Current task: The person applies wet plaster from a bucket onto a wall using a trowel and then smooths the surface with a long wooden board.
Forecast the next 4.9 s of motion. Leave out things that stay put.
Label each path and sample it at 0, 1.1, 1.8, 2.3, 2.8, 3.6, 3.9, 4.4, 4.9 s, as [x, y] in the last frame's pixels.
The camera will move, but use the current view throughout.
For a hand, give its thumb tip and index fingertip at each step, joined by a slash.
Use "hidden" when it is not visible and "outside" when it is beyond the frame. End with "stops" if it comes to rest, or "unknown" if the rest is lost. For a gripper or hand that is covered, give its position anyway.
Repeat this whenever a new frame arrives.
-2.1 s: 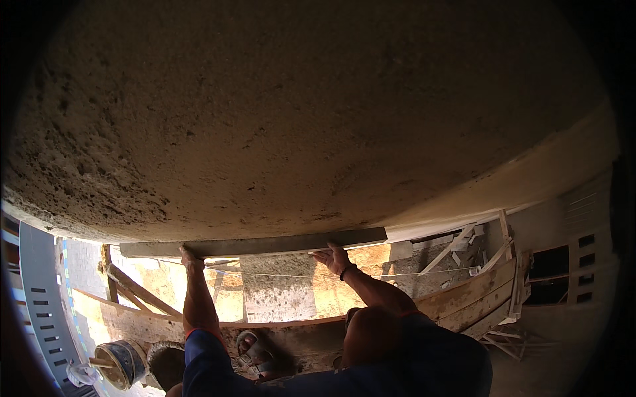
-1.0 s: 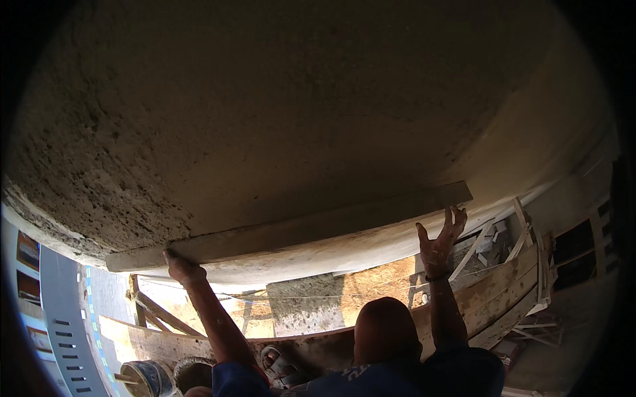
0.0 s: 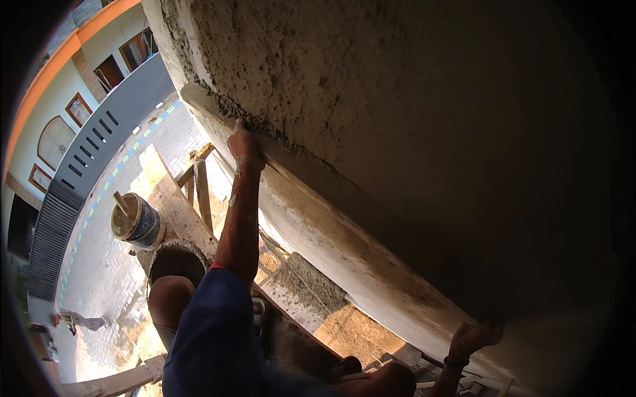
long wooden screed board: [333, 198] [349, 176] [355, 133] [400, 76] [443, 94] hidden hidden hidden hidden
left hand: [238, 120]/[253, 129] [229, 95]/[249, 101] [224, 57]/[234, 60] [243, 42]/[237, 20] [273, 1]/outside [173, 232]/[202, 222] [157, 254]/[173, 233] [123, 306]/[154, 268] [123, 298]/[158, 289]
right hand: [475, 325]/[492, 311] [504, 330]/[522, 316] [535, 320]/[557, 314] [577, 282]/[601, 266] unknown

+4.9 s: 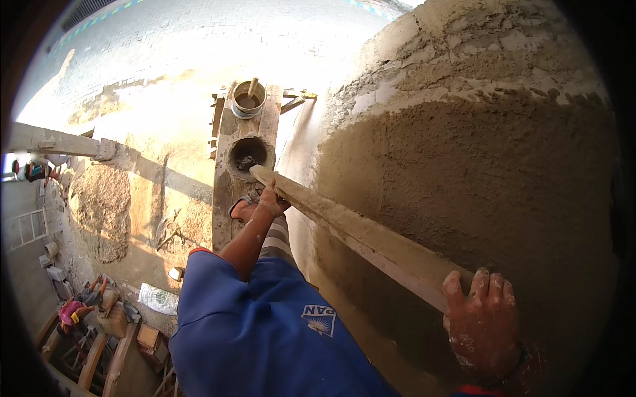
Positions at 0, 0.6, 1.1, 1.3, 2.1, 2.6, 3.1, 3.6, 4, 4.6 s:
long wooden screed board: [348, 227] [359, 262] [325, 239] [318, 228] [296, 210] [311, 203] [333, 197] [362, 215] [369, 223] [353, 226]
left hand: [273, 177]/[286, 185] [327, 171]/[335, 180] [325, 190]/[311, 193] [321, 196]/[307, 196] [299, 183]/[294, 189] [316, 178]/[310, 182] [338, 165]/[331, 171] [368, 169]/[361, 177] [379, 174]/[369, 179] [368, 150]/[364, 152]
right hand: [455, 306]/[462, 281] outside [343, 336]/[326, 327] [331, 303]/[322, 293] [297, 247]/[295, 242] [309, 243]/[308, 238] [330, 246]/[331, 241] [357, 269]/[359, 265] [359, 271]/[359, 269] [355, 250]/[351, 253]

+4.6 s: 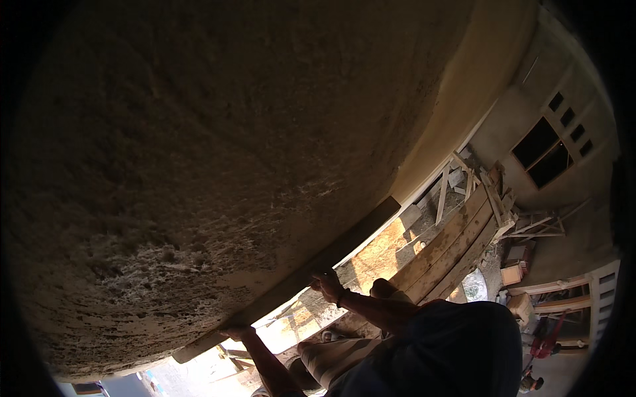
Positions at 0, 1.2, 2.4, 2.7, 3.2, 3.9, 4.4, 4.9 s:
long wooden screed board: [290, 285] [288, 278] [366, 323] [357, 335] [300, 380] outside outside outside
left hand: [218, 329]/[222, 322] [200, 333]/[206, 324] [277, 383]/[282, 360] [293, 389]/[295, 364] [309, 391]/[295, 380] outside outside [306, 390]/[298, 384]
right hand: [311, 271]/[317, 275] [317, 263]/[321, 266] [509, 157]/[474, 140] [495, 121]/[467, 102] [306, 394]/[251, 392] outside outside unknown

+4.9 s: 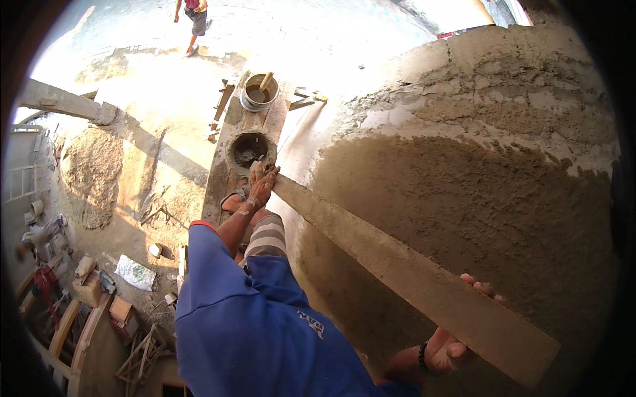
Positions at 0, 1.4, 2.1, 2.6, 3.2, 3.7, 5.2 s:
long wooden screed board: [378, 256] [350, 317] [315, 221] [333, 205] [353, 198] [365, 210] [371, 241]
left hand: [273, 175]/[277, 168] [322, 205]/[330, 214] [328, 178]/[318, 181] [347, 175]/[339, 175] [372, 161]/[358, 162] [388, 171]/[374, 172] [396, 191]/[386, 190]
right hand: [457, 356]/[506, 291] outside [296, 302]/[301, 306] [306, 291]/[313, 300] [320, 297]/[327, 306] [332, 314]/[337, 321] [338, 339]/[342, 345]

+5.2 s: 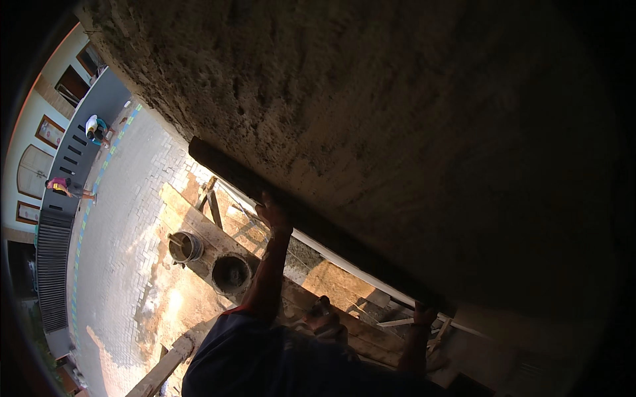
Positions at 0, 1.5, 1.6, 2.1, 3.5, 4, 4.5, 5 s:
long wooden screed board: [318, 230] [375, 241] [379, 243] [398, 247] [362, 297] [332, 314] [301, 301] [244, 275]
left hand: [263, 192]/[268, 195] [214, 130]/[214, 123] [213, 127]/[215, 122] [208, 117]/[224, 116] [196, 211]/[210, 209] [227, 265]/[239, 260] [242, 277]/[251, 271] [233, 295]/[237, 278]
right hand: [422, 299]/[436, 294] [469, 300]/[472, 288] [471, 301]/[474, 290] [478, 305]/[477, 295] [469, 340]/[471, 331] [481, 349]/[480, 335] [501, 321]/[515, 309] [242, 310]/[240, 288]

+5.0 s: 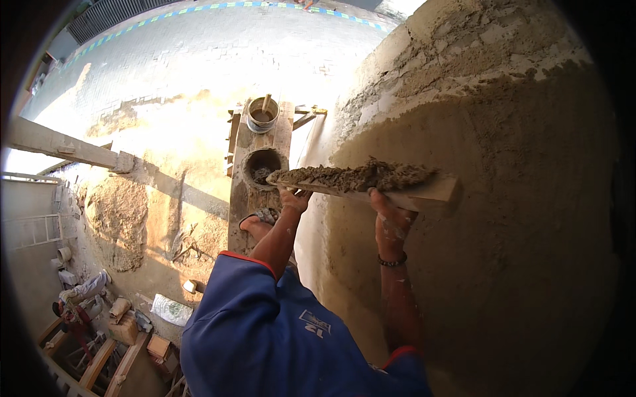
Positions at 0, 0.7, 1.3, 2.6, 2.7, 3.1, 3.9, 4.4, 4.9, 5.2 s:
long wooden screed board: [348, 183] [354, 177] [358, 175] [364, 263] [360, 241] [372, 225] [438, 289] [455, 299] [461, 282] [471, 287]
left hand: [281, 182]/[299, 177] [293, 174]/[288, 180] [334, 172]/[341, 154] [353, 161]/[354, 166] [355, 148]/[353, 148] [385, 137]/[384, 142] [432, 156]/[432, 153] [452, 132]/[452, 139] [446, 124]/[447, 132] [460, 120]/[461, 126]
right hand: [380, 197]/[400, 187] [374, 181]/[381, 172] [381, 192]/[406, 168] [368, 346]/[372, 345] [365, 328]/[365, 325] [362, 299]/[359, 296] [431, 370]/[437, 376] [440, 380]/[439, 387] [454, 361]/[447, 384] [460, 370]/[463, 385]

